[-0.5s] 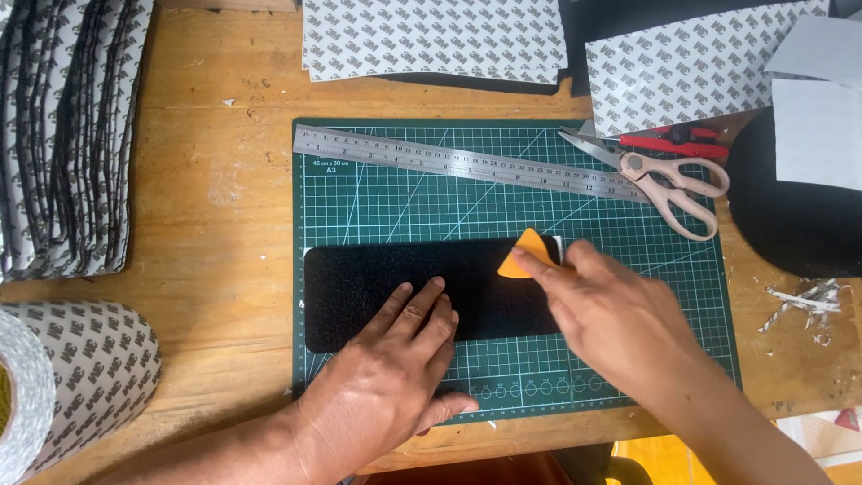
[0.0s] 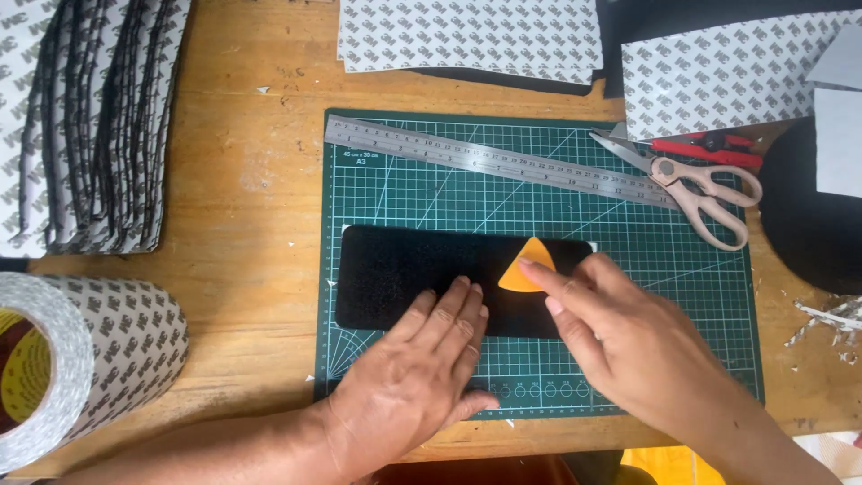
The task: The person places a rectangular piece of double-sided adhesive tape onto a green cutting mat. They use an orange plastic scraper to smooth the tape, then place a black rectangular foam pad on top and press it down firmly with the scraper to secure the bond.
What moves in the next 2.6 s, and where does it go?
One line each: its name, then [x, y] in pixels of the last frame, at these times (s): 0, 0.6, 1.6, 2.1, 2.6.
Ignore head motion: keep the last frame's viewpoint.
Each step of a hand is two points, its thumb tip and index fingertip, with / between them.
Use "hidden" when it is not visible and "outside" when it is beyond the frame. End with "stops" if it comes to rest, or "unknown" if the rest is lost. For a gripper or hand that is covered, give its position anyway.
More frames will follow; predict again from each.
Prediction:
orange plastic scraper: [533, 269] [423, 263] [395, 263] [561, 283] [698, 261]
left hand: [504, 408]/[485, 309] [505, 471]/[504, 347] [497, 469]/[494, 352] [505, 456]/[490, 344] [512, 396]/[513, 331]
right hand: [558, 317]/[521, 261] [446, 296]/[403, 266] [423, 286]/[377, 264] [600, 317]/[545, 282] [715, 293]/[709, 264]

